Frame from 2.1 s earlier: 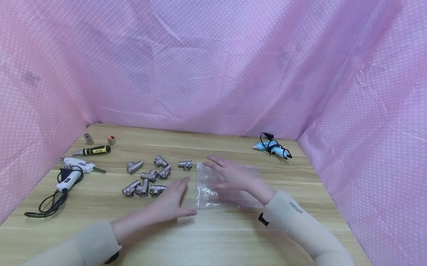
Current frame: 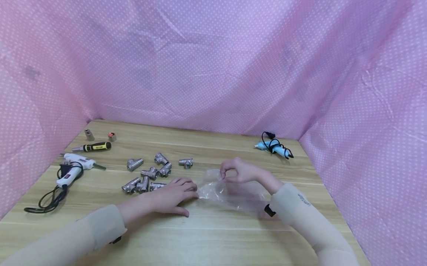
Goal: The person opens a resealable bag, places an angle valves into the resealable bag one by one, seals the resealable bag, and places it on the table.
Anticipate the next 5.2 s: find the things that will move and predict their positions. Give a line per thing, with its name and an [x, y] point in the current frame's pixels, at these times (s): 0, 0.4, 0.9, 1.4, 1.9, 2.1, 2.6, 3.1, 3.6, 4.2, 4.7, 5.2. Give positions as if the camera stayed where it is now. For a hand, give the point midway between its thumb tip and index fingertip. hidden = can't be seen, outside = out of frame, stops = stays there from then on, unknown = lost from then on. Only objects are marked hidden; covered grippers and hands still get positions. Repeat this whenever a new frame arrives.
clear resealable plastic bag: [232, 191] [234, 194] [233, 190] [238, 188] [243, 183] [241, 183] [233, 181] [234, 182] [235, 184] stops
chrome angle valve: [157, 186] [157, 186] [157, 186] [157, 186] [157, 186] [157, 186] [157, 186] [157, 186] [157, 186] [157, 186] [158, 186] [171, 177]
left hand: [193, 208] [198, 204] [199, 203] [202, 203] [203, 204] [202, 203] [197, 199] [197, 197] [183, 186] [155, 189] [156, 189] [168, 179]
right hand: [222, 180] [215, 173] [217, 175] [217, 173] [215, 176] [216, 177] [222, 173] [217, 174] [215, 171] [214, 170] [215, 169] [216, 166]

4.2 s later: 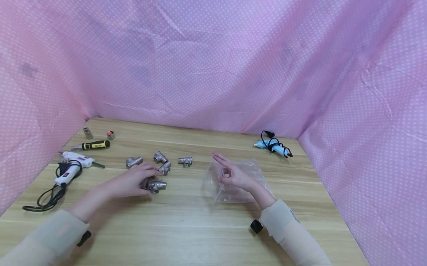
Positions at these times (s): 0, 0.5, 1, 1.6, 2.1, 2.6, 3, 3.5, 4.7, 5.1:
clear resealable plastic bag: [236, 183] [237, 182] [237, 181] [234, 180] [231, 187] [228, 188] [226, 186] [224, 184] stops
chrome angle valve: [157, 186] [158, 185] [170, 175] [203, 176] [208, 179] [205, 179] [221, 185] stops
left hand: [154, 187] [155, 188] [167, 178] [199, 177] [203, 180] [198, 179] [199, 179] [183, 174] [143, 185] [147, 180]

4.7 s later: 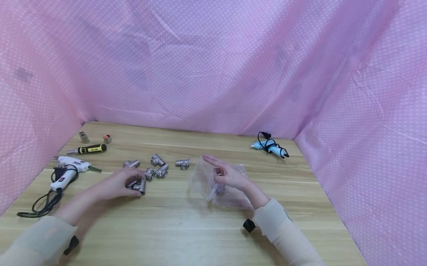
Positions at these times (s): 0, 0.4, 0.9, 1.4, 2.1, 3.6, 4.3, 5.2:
chrome angle valve: [141, 186] [145, 181] [163, 170] [187, 168] [205, 188] hidden hidden hidden
chrome angle valve: [127, 187] [127, 187] [127, 187] [127, 187] [127, 187] [127, 187] [128, 188] [148, 179]
left hand: [140, 188] [144, 183] [162, 172] [187, 170] [200, 179] [132, 177] [128, 189] [148, 180]

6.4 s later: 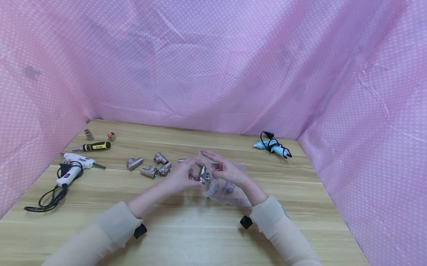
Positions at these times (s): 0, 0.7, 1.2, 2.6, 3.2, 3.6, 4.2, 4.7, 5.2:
chrome angle valve: [204, 175] [211, 179] [212, 178] [212, 177] [212, 178] [212, 177] [212, 177] hidden hidden
chrome angle valve: [181, 160] [181, 160] [181, 160] [185, 162] [179, 158] [180, 159] [197, 175] [204, 183] [204, 184]
left hand: [201, 177] [199, 171] [180, 162] [181, 163] [175, 158] [175, 159] [193, 175] [201, 182] [189, 171]

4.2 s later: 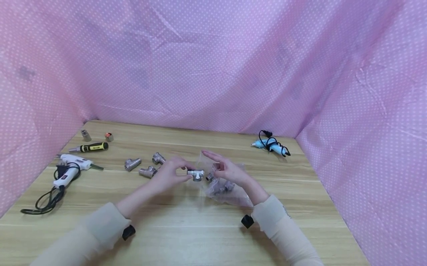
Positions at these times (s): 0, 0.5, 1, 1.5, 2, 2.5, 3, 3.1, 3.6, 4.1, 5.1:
chrome angle valve: [195, 174] [203, 183] [202, 184] [203, 186] [203, 185] [203, 186] [202, 186] [202, 186] [202, 185] [202, 186] hidden
chrome angle valve: [147, 172] [147, 172] [147, 172] [147, 172] [147, 172] [148, 173] [150, 171] [153, 169] [161, 166] [186, 169] [203, 188]
left hand: [191, 174] [199, 182] [188, 171] [157, 171] [147, 173] [145, 172] [148, 171] [150, 170] [161, 166] [184, 170] [193, 172]

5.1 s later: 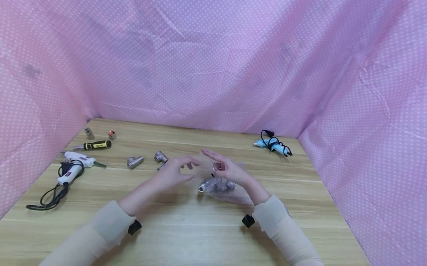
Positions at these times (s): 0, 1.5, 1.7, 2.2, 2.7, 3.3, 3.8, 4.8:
chrome angle valve: hidden [165, 167] [166, 167] [167, 164] [173, 161] [192, 167] [205, 173] hidden
left hand: [195, 171] [164, 168] [164, 169] [165, 165] [170, 163] [190, 168] [204, 174] [200, 167]

